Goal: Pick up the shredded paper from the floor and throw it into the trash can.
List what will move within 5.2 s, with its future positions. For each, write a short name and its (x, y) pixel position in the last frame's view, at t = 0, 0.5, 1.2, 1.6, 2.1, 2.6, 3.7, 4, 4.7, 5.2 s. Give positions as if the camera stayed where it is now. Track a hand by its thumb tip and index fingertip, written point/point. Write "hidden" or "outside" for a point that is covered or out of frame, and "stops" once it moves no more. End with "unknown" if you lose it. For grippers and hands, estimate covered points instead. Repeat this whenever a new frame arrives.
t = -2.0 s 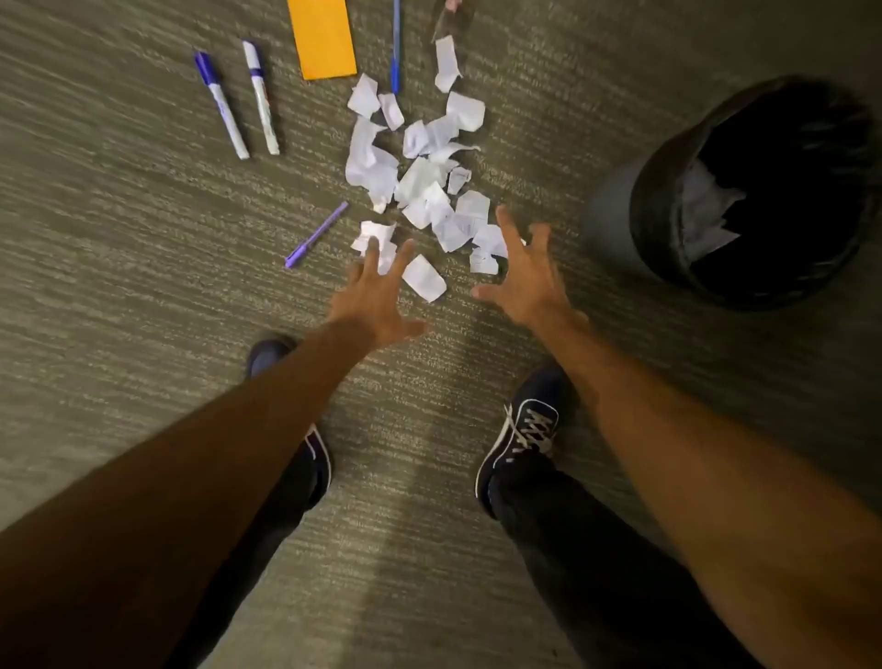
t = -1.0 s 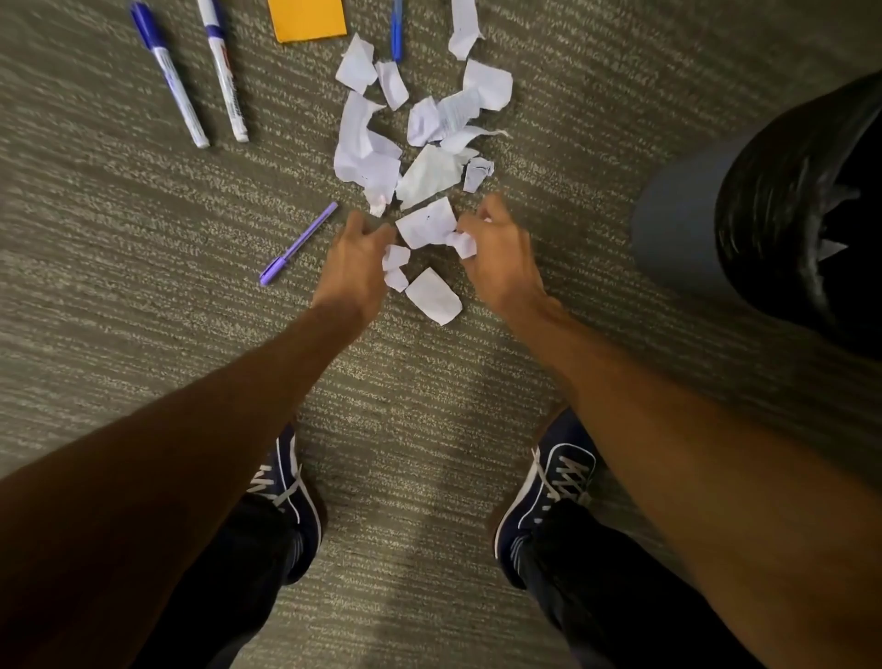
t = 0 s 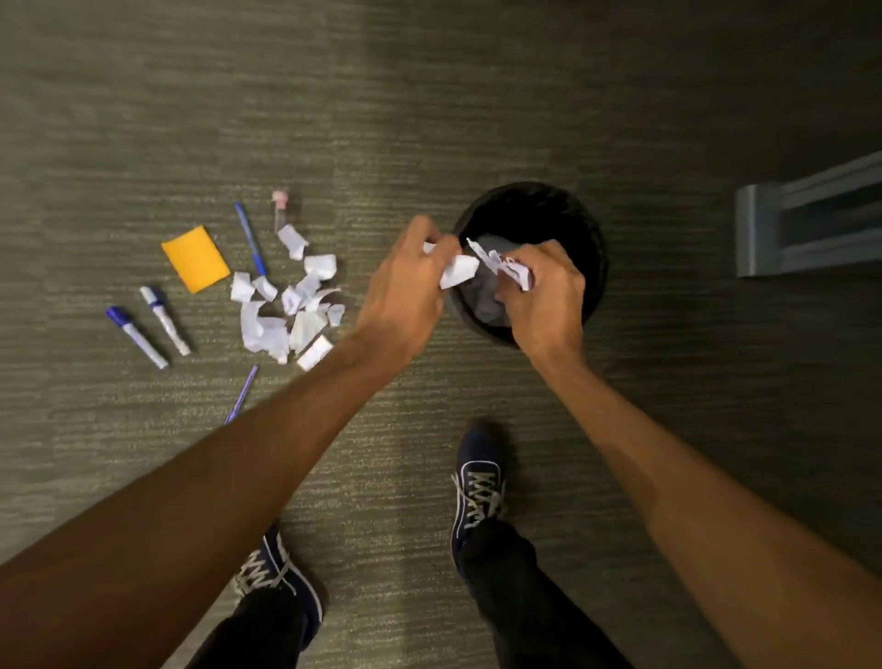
handful of white paper scraps: (502, 263) (521, 280) hidden hidden hidden hidden hidden hidden hidden hidden
handful of white paper scraps: (263, 331) (263, 331) (263, 331) (263, 331) (263, 331) (263, 331) (270, 336) (278, 331) (293, 313) (486, 254)
handful of white paper scraps: (339, 398) (339, 398) (339, 398) (339, 398) (339, 398) (320, 395) (305, 387) (319, 375) (362, 320) (522, 257)
left hand: (421, 286)/(445, 259) (479, 299)/(506, 252) (458, 321)/(429, 246) (314, 410)/(271, 352) (306, 431)/(272, 366) (302, 429)/(265, 366) (281, 367)/(267, 305) (267, 349)/(275, 321) (261, 322)/(278, 310) (447, 264)/(468, 243)
right hand: (509, 279)/(503, 269) (535, 296)/(532, 263) (508, 310)/(500, 270) (342, 405)/(340, 336) (336, 429)/(355, 359) (317, 417)/(316, 373) (326, 406)/(305, 395) (326, 394)/(315, 383) (360, 342)/(359, 341) (524, 275)/(520, 253)

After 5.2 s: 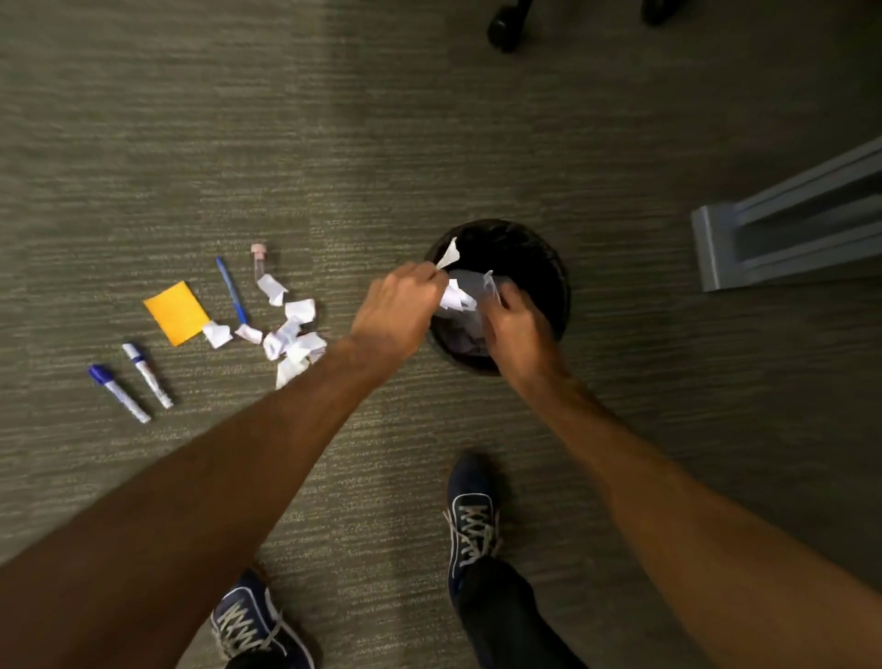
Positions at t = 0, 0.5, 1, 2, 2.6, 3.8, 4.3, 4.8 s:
handful of white paper scraps: (452, 287) (472, 310) hidden hidden hidden hidden hidden hidden
handful of white paper scraps: (489, 287) (514, 296) hidden hidden hidden hidden hidden hidden
handful of white paper scraps: (294, 367) (294, 367) (294, 367) (294, 367) (283, 387) (349, 316) (484, 295) hidden
handful of white paper scraps: (291, 328) (291, 328) (291, 328) (291, 328) (290, 346) (415, 332) (512, 310) hidden
left hand: (415, 299)/(435, 278) (470, 333)/(478, 264) (405, 320)/(373, 271) (333, 414)/(289, 365) (285, 417)/(286, 388) (347, 370)/(352, 337) (464, 331)/(484, 300) (492, 335)/(473, 292)
right hand: (491, 304)/(486, 284) (508, 316)/(495, 303) (475, 336)/(462, 311) (329, 378)/(275, 335) (317, 346)/(281, 345) (425, 354)/(409, 333) (522, 320)/(508, 304) (504, 336)/(497, 277)

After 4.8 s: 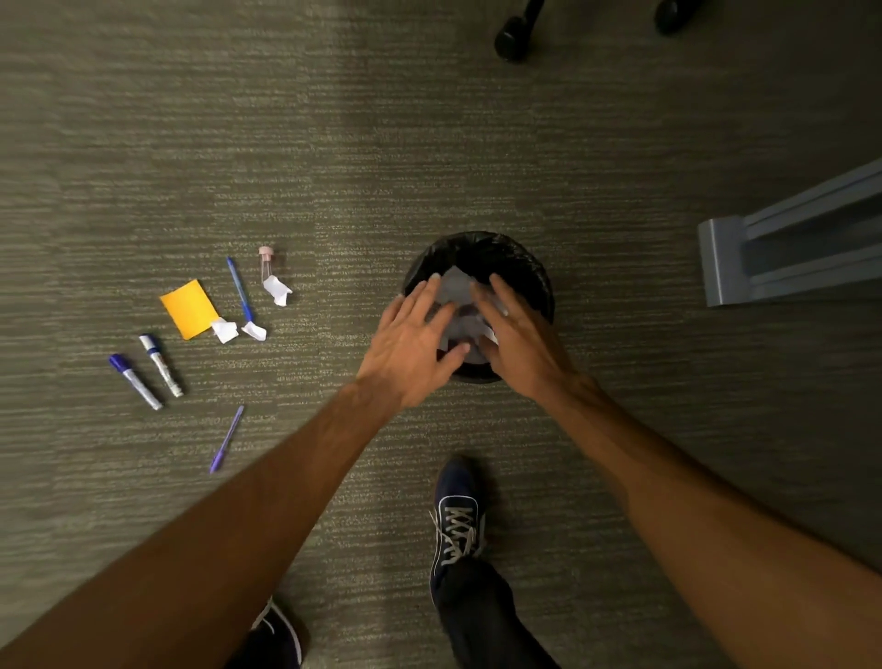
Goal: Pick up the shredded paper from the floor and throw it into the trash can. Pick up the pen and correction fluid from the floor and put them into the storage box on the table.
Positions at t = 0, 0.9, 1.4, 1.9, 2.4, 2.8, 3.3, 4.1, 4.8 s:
white paper scrap: (225, 330) (225, 330) (225, 330) (229, 342) (217, 356) (259, 328) (442, 313) hidden hidden
handful of white paper scraps: (277, 290) (277, 290) (277, 290) (261, 322) (265, 322) (329, 314) (494, 310) hidden hidden
purple pen: (227, 439) (227, 439) (227, 439) (227, 439) (227, 439) (227, 439) (227, 439) (227, 439) (238, 416)
left hand: (466, 346)/(452, 303) (227, 389)/(183, 341) (248, 351)/(224, 318) (227, 349)/(228, 330) (213, 360)/(214, 338) (251, 336)/(248, 313) (437, 319)/(435, 307) (348, 358)/(335, 337) (231, 443)/(223, 420)
right hand: (482, 346)/(477, 289) (258, 362)/(246, 313) (262, 326)/(261, 287) (258, 338)/(260, 321) (272, 330)/(256, 319) (327, 326)/(319, 313) (493, 324)/(493, 309) (434, 314)/(422, 289) (255, 366)/(266, 358)

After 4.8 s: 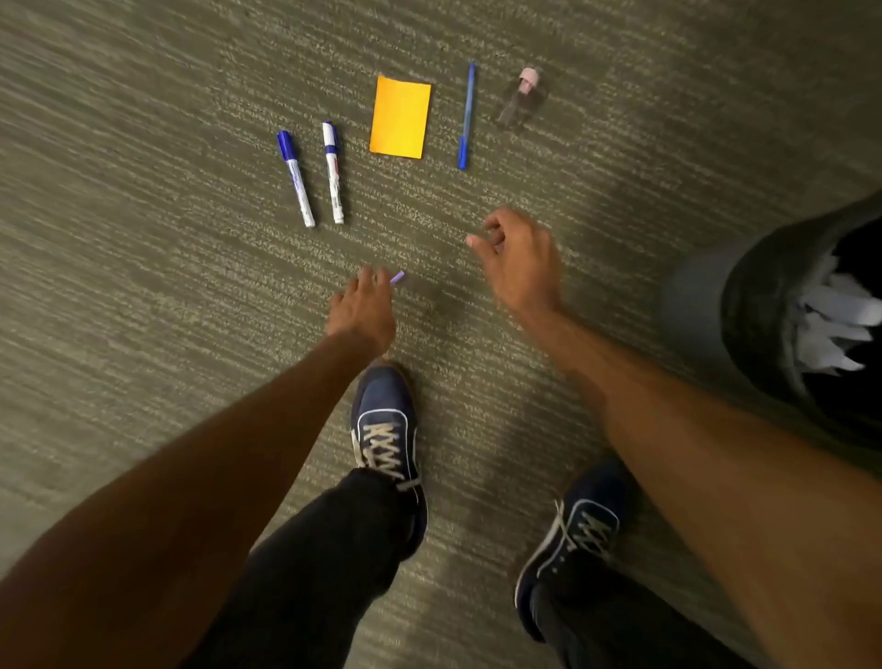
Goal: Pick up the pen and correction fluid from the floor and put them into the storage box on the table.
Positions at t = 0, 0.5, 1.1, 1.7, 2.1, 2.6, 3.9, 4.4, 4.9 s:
purple pen: (391, 281) (413, 203) (468, 92) (454, 118) (440, 131) (475, 66) hidden hidden hidden
blue pen: (467, 117) (467, 117) (471, 96) (462, 107) (448, 120) (492, 39) hidden hidden hidden
small clear bottle with pink cap: (520, 97) (520, 97) (520, 97) (520, 97) (511, 97) (554, 54) hidden hidden hidden
left hand: (381, 313)/(380, 280) (411, 210)/(411, 204) (475, 125)/(454, 104) (457, 141)/(450, 135) (442, 167)/(442, 151) (455, 88)/(456, 85) unknown
right hand: (471, 236)/(486, 230) (475, 189)/(479, 190) (502, 157)/(507, 157) (495, 140)/(516, 67) (494, 134)/(509, 80) (557, 117)/outside unknown

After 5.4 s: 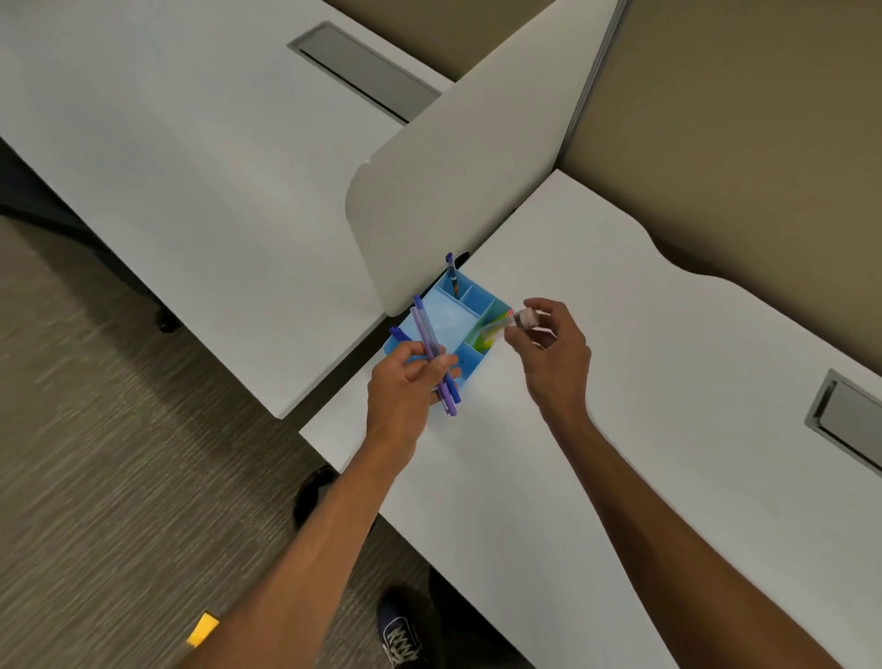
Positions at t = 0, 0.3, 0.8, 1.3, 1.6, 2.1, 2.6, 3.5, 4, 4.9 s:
purple pen: (434, 360) (437, 350) (426, 348) (422, 347) (422, 347) (431, 344) (435, 347) (469, 251) (455, 265) (423, 280)
blue pen: (438, 350) (440, 341) (429, 337) (426, 337) (426, 337) (437, 336) (437, 344) (465, 250) (452, 265) (419, 280)
small clear bottle with pink cap: (511, 323) (498, 288) (476, 296) (475, 298) stops
left hand: (450, 359)/(440, 355) (450, 350)/(441, 347) (439, 346)/(430, 347) (436, 347)/(427, 346) (436, 347)/(429, 344) (432, 358)/(432, 351) (423, 349)/(426, 304) (416, 379)/(391, 342) (412, 382)/(379, 345) (318, 447)/(273, 412)
right hand: (513, 327)/(527, 307) (504, 291)/(503, 276) (481, 305)/(478, 292) (476, 306)/(477, 295) (469, 289)/(465, 290) (438, 322)/(443, 315) (434, 353)/(431, 345) (462, 276)/(462, 273) (456, 277)/(457, 274) (380, 337)/(377, 315)

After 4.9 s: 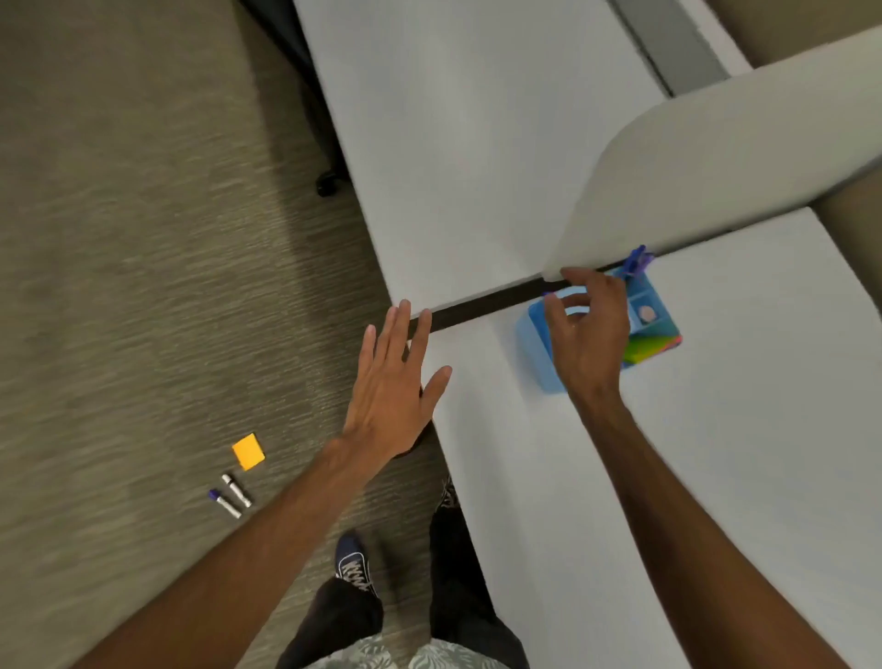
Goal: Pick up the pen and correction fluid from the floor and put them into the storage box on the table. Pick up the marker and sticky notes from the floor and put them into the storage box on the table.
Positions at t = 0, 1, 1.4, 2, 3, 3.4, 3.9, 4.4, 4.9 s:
pair of blue and white markers: (232, 497) (232, 497) (232, 497) (232, 497) (218, 493) (185, 500) (73, 536) (46, 516) (296, 443)
orange sticky note pad: (248, 451) (248, 451) (248, 451) (247, 451) (254, 443) (233, 449) (160, 466) (202, 451) (445, 407)
left hand: (443, 368)/(419, 314) (53, 588)/(18, 563) (144, 537)/(121, 528) (240, 492)/(214, 508) (231, 502)/(222, 499) (193, 502)/(186, 493) (80, 522)/(77, 529) (65, 508)/(59, 495) (316, 431)/(316, 435)
right hand: (555, 299)/(564, 274) (132, 508)/(130, 473) (184, 492)/(183, 477) (247, 461)/(244, 442) (249, 445)/(246, 439) (227, 446)/(218, 445) (142, 467)/(132, 458) (175, 456)/(179, 450) (464, 422)/(478, 400)

